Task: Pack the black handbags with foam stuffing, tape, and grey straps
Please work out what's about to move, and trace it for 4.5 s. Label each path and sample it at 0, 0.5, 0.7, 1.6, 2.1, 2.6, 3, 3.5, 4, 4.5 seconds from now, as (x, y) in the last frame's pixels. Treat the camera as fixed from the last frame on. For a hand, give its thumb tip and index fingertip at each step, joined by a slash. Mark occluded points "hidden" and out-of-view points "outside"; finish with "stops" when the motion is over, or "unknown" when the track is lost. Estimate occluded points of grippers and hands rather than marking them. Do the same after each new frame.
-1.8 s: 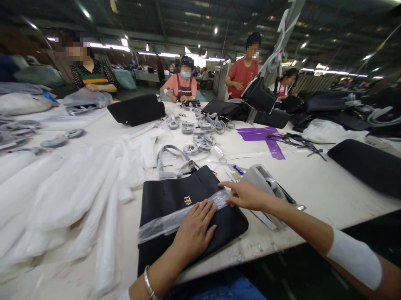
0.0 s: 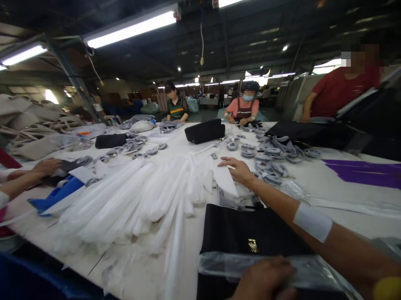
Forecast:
black handbag with gold clasp: (254, 254) (254, 254) (285, 299) (281, 277) (275, 277) (276, 274) (276, 275) (273, 278) (275, 278) (266, 294)
white foam sheet: (226, 179) (296, 208) (360, 209) (303, 207) (314, 231) (313, 231) (332, 263) (345, 288) (323, 268) (314, 275)
left hand: (288, 277)/(287, 256) (310, 245)/(300, 230) (310, 227)/(312, 224) (311, 238)/(304, 233) (300, 231)/(298, 229) (299, 230)/(298, 229) (300, 230)/(297, 229) (317, 247)/(299, 240) (310, 224)/(303, 238) (319, 249)/(308, 245)
right hand: (227, 170)/(220, 167) (319, 220)/(301, 201) (359, 226)/(343, 219) (318, 242)/(318, 239) (363, 292)/(356, 296) outside outside outside outside outside/(338, 281)

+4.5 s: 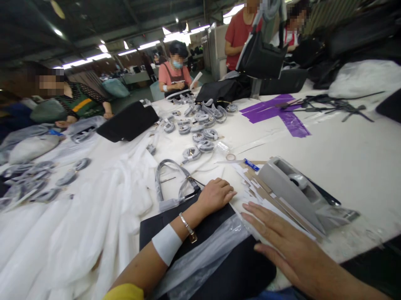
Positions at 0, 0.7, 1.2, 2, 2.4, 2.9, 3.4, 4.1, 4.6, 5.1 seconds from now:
black handbag with gold clasp: (210, 257) (173, 251) (173, 262) (172, 284) (177, 280) (173, 290) (185, 263) (193, 246) (195, 245) (203, 234)
white foam sheet: hidden hidden hidden (100, 223) (57, 271) (89, 284) (116, 299) outside outside outside
left hand: (237, 194)/(233, 193) (145, 181)/(152, 175) (140, 159)/(143, 158) (94, 263)/(114, 246) (101, 268)/(108, 254) (133, 283)/(128, 296) outside outside outside outside
right hand: (262, 242)/(243, 217) (182, 235)/(175, 240) unknown

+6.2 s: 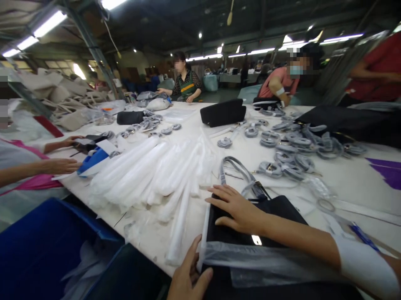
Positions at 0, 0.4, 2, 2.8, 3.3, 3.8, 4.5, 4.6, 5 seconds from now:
black handbag with gold clasp: (260, 250) (254, 260) (255, 254) stops
white foam sheet: (204, 233) (210, 229) (223, 210) hidden hidden hidden hidden hidden hidden
coiled grey strap: (269, 169) (269, 169) (267, 182) (286, 176) (295, 185) (291, 188) (287, 195) stops
left hand: (209, 266)/(199, 235) (212, 264)/(209, 232) (257, 144)/(247, 150) (293, 164)/(292, 159) (293, 174)/(279, 166) (291, 188)/(276, 175) (288, 193)/(275, 180) stops
right hand: (218, 227)/(206, 201) (255, 256)/(246, 229) (270, 176)/(264, 181) (273, 172)/(269, 170) (291, 172)/(278, 173) (305, 205)/(294, 202) outside outside outside

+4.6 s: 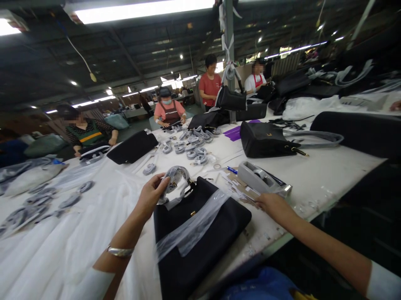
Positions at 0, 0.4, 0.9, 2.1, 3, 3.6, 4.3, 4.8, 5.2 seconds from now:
coiled grey strap: (176, 179) (174, 180) (172, 182) (173, 180) (174, 177) (178, 180) (176, 182) (175, 186) (173, 188)
white and brown paper strip: (249, 196) (236, 184) (209, 176) (189, 183) (175, 186) hidden hidden (171, 191) (170, 197)
left hand: (170, 178)/(170, 175) (168, 178)/(170, 175) (161, 177)/(167, 177) (164, 176)/(169, 176) (168, 181)/(167, 177) (174, 188)/(174, 179) (174, 192)/(155, 178) (171, 195)/(168, 189) (172, 197)/(170, 191)
right hand: (257, 203)/(256, 207) (240, 191)/(240, 194) (212, 177)/(214, 179) (197, 182)/(197, 185) (175, 186)/(178, 189) (174, 186)/(175, 185) (175, 185)/(173, 186) (183, 187)/(178, 189) (173, 196)/(172, 193)

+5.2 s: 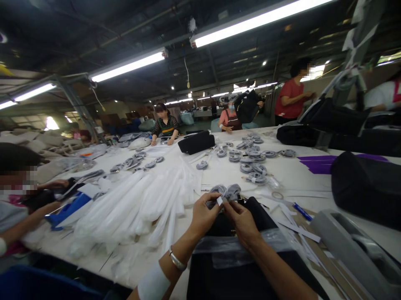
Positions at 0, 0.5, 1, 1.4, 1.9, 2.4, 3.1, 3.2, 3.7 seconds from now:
coiled grey strap: (225, 194) (224, 195) (227, 195) (231, 196) (227, 199) stops
white and brown paper strip: (220, 201) (219, 201) (223, 200) (226, 201) (224, 203) (223, 203) (228, 204) stops
left hand: (222, 202)/(222, 196) (219, 204)/(221, 197) (217, 212)/(221, 194) (222, 206)/(224, 195) (225, 206)/(219, 198) stops
right hand: (224, 202)/(222, 198) (222, 204)/(222, 201) (222, 205)/(221, 200) (227, 205)/(224, 200) (340, 239)/(338, 229) outside (331, 272)/(319, 261) (281, 241)/(275, 218) (231, 208)/(244, 189)

